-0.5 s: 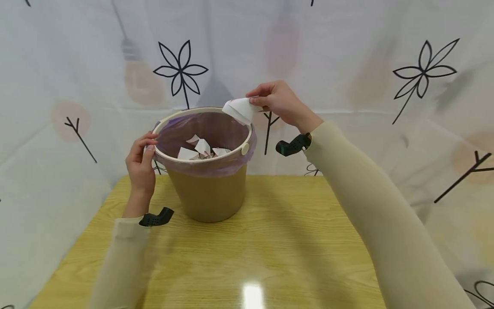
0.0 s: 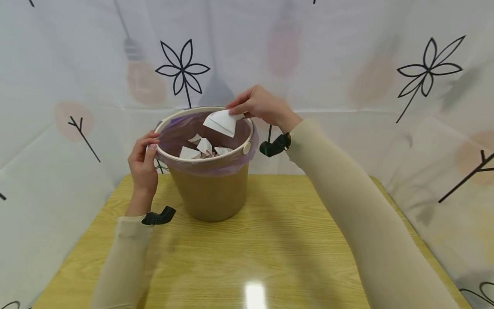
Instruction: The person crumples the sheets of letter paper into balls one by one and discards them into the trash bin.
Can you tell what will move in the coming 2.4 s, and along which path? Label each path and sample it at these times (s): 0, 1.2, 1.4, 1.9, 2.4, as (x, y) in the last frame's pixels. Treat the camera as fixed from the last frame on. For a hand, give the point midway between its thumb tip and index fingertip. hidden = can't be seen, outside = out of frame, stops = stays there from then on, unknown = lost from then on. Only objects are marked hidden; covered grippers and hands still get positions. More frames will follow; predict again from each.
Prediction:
folded white paper: (221, 123) (212, 151) stops
left hand: (163, 143) (159, 137) (156, 137) (154, 151) (177, 182)
right hand: (235, 111) (235, 114) (244, 117) (275, 140) (287, 175)

